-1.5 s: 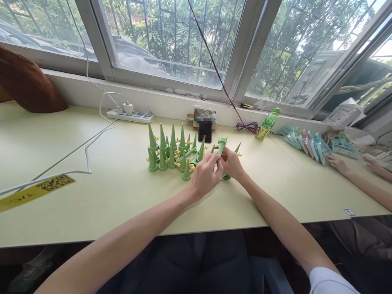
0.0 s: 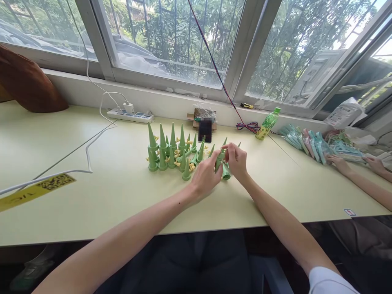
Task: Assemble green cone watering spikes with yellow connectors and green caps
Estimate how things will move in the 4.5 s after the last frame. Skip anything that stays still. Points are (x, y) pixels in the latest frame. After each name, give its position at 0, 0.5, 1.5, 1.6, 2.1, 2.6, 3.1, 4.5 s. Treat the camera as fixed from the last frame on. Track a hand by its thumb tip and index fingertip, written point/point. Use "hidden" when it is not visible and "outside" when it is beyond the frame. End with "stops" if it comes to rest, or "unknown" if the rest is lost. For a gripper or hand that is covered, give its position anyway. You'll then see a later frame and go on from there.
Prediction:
green cone watering spike: (219, 161) (227, 174) (230, 181) (229, 181) (233, 187) (233, 188) (234, 191) (207, 154)
small yellow connector: hidden hidden hidden hidden hidden (208, 166) (206, 165) (213, 154)
left hand: (221, 166)/(224, 155) (228, 177)/(232, 171) (230, 183)/(235, 179) (230, 183)/(235, 179) (234, 187)/(238, 186) (234, 188)/(237, 187) (236, 191)/(240, 190) (214, 154)/(210, 148)
right hand: (230, 144)/(222, 151) (213, 155)/(214, 153) (213, 155)/(212, 155) (215, 154)/(213, 154) (207, 164)/(208, 168) (209, 165)/(210, 171) (208, 166)/(208, 171) (213, 156)/(215, 159)

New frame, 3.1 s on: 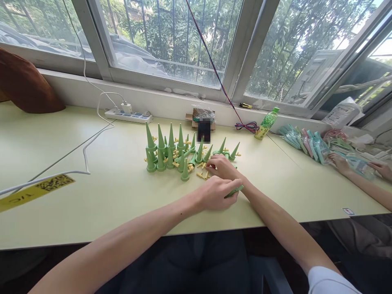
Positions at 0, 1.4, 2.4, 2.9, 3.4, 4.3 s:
green cone watering spike: (233, 191) (206, 154) stops
small yellow connector: (205, 166) (212, 154) hidden hidden hidden (212, 153)
left hand: (235, 191)/(239, 190) (213, 154)/(209, 148) stops
right hand: (207, 166)/(207, 171) (212, 156)/(214, 160) (212, 160)/(213, 163) (212, 161)/(213, 164) (211, 159)/(211, 158) (213, 154)/(211, 159)

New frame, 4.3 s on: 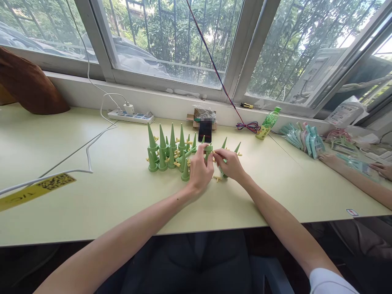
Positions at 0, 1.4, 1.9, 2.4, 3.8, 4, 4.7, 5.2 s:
green cone watering spike: (208, 154) (209, 155) (210, 156) (212, 158) (210, 158) (210, 158) (212, 161) (212, 163)
left hand: (212, 154)/(211, 147) (212, 157)/(212, 147) (215, 159)/(214, 148) (219, 161)/(216, 149) (211, 156)/(213, 149) (211, 156)/(213, 149) (214, 150)/(211, 150) (209, 149)/(208, 152)
right hand: (214, 153)/(212, 159) (215, 154)/(214, 158) (217, 153)/(219, 160) (218, 152)/(222, 161) (215, 155)/(217, 162) (215, 155)/(217, 162) (218, 150)/(219, 157) (217, 151)/(218, 158)

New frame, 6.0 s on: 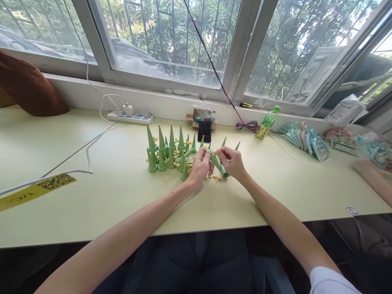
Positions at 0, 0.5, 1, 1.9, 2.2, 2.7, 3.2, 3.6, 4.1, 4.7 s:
left hand: (213, 150)/(210, 157) (214, 149)/(210, 157) (212, 150)/(210, 156) (213, 149)/(211, 154) (212, 149)/(210, 155) (214, 151)/(211, 158) (216, 154)/(215, 159) (218, 158)/(218, 159) stops

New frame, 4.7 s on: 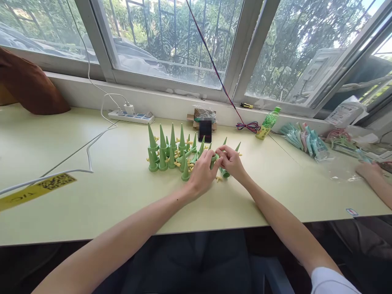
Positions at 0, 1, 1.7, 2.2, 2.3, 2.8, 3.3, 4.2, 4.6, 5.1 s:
left hand: (220, 159)/(216, 160) (219, 157)/(215, 161) (216, 156)/(214, 162) (210, 148)/(209, 157) (209, 148)/(208, 156) (210, 148)/(209, 157) (210, 149)/(209, 156) (212, 152)/(211, 159) (213, 153)/(212, 161) (211, 148)/(209, 157)

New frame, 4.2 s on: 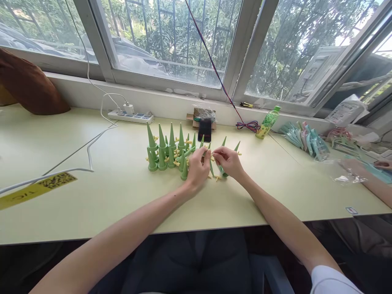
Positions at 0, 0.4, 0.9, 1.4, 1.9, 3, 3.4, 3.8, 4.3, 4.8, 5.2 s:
green cone watering spike: (210, 163) (211, 163) (212, 162) (210, 162) (213, 164) (213, 162) (213, 163) (212, 158) (214, 153) (211, 155) (216, 155)
left hand: (212, 151)/(210, 159) (212, 152)/(211, 160) (210, 147)/(208, 156) (208, 146)/(206, 157) (213, 151)/(211, 159) (209, 148)/(208, 158) (211, 148)/(208, 158) (216, 152)/(214, 157) (211, 148)/(210, 148) (206, 144)/(210, 161) (214, 148)/(212, 155)
right hand: (214, 154)/(214, 156) (213, 153)/(214, 160) (216, 151)/(214, 154) (215, 154)/(213, 153) (216, 150)/(222, 160) (215, 152)/(216, 155) (215, 152)/(220, 160) (216, 150)/(223, 161) (221, 147)/(223, 157) stops

